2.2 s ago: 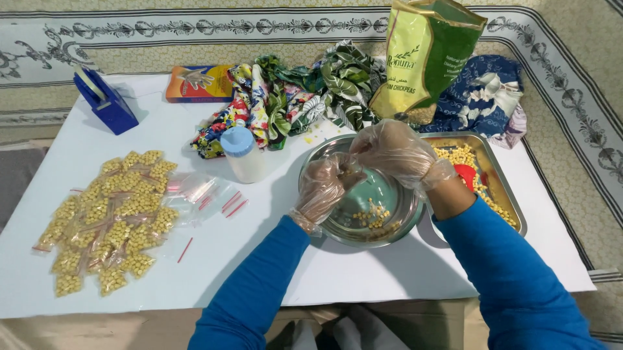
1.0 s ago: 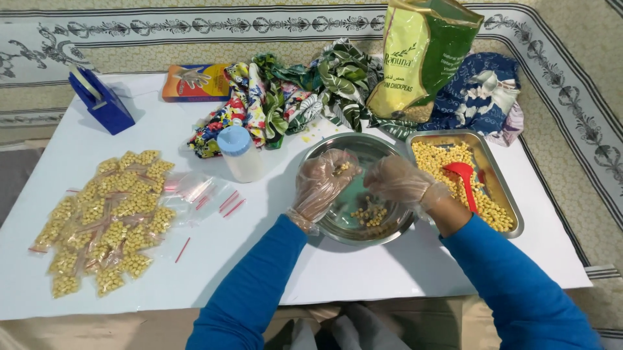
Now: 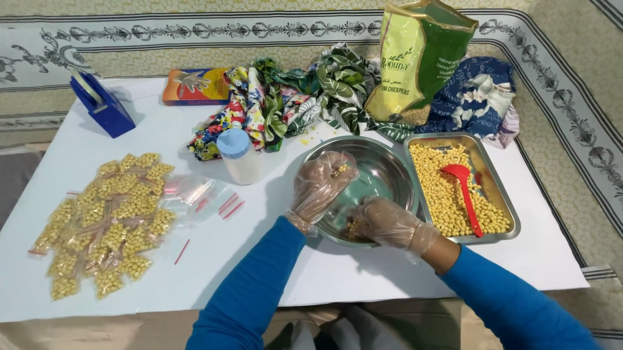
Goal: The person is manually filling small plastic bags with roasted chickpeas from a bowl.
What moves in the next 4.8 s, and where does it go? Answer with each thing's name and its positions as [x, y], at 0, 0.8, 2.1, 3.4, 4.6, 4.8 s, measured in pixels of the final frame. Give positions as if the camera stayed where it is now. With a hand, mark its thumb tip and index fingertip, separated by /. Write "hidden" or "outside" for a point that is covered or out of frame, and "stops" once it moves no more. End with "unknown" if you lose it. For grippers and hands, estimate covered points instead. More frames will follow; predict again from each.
right hand: [353, 231]/[357, 216] [361, 220]/[359, 215] [354, 157]/[343, 150] [351, 217]/[355, 210] [373, 227]/[380, 222] [375, 219]/[378, 216]

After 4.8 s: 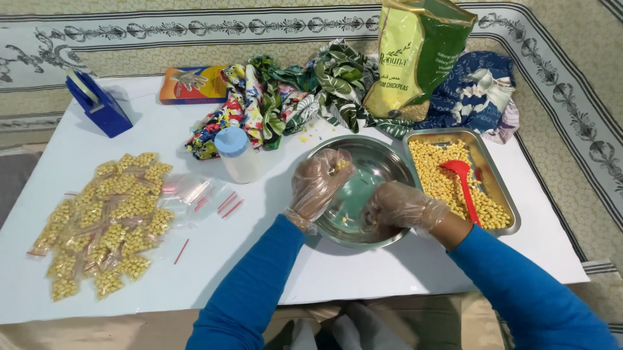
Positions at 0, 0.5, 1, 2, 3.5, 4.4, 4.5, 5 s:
right hand: [375, 216]/[378, 214] [368, 171]/[363, 170] [346, 159]/[340, 155] [366, 156]/[356, 150] [336, 229]/[336, 214] [362, 197]/[356, 193] [366, 183]/[358, 180] [350, 160]/[342, 159]

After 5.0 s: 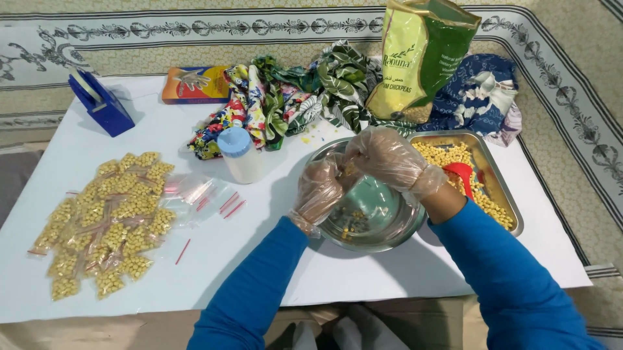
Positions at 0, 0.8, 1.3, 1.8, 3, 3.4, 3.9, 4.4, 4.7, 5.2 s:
left hand: [349, 167]/[349, 166] [356, 164]/[350, 153] [364, 178]/[361, 156] [368, 170]/[355, 151] [358, 166]/[348, 148] [359, 166]/[348, 148] [357, 167]/[349, 150] [362, 173]/[353, 156] [362, 170]/[351, 152] [357, 168]/[349, 161]
right hand: [353, 160]/[344, 159] [356, 152]/[347, 144] [362, 152]/[349, 143] [353, 156]/[340, 143] [343, 229]/[333, 219] [351, 232]/[346, 224] [357, 217]/[353, 211] [348, 160]/[340, 156] [349, 158]/[338, 155] [355, 154]/[336, 154]

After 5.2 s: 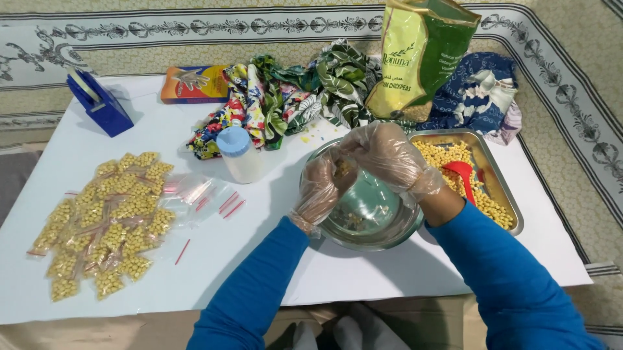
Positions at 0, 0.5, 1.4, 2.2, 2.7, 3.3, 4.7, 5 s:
small clear zip bag of chickpeas: [343, 168] [339, 166] [352, 170] [351, 165] [349, 168] [346, 171] [145, 190] [138, 170]
left hand: [356, 166]/[347, 159] [357, 166]/[350, 150] [352, 153]/[348, 156] [368, 174]/[362, 153] [354, 155]/[356, 147] [347, 148]/[349, 146] [116, 181]/[126, 179] [62, 190]/[64, 188]
right hand: [353, 151]/[335, 151] [344, 158]/[339, 152] [356, 157]/[353, 145] [351, 155]/[354, 136] [353, 153]/[358, 142] [352, 157]/[351, 158] [147, 177]/[153, 173] [135, 151]/[146, 154]

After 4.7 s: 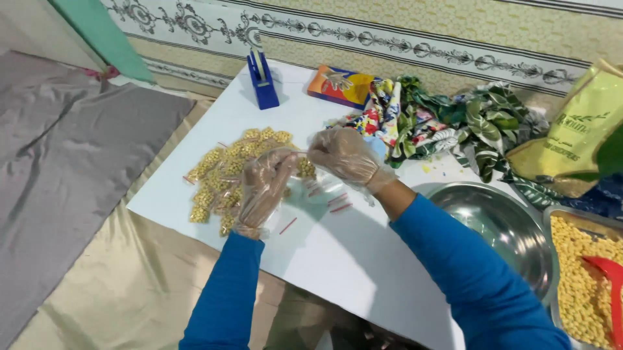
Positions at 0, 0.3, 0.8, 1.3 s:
small clear zip bag of chickpeas: [306, 166] [286, 144] [236, 113] [239, 135]
left hand: [297, 153]/[301, 153] [253, 144]/[249, 142] [257, 156]/[242, 153] [271, 163]/[247, 146]
right hand: [308, 156]/[309, 154] [291, 128]/[295, 133] [244, 108]/[242, 108] [245, 133]/[252, 132]

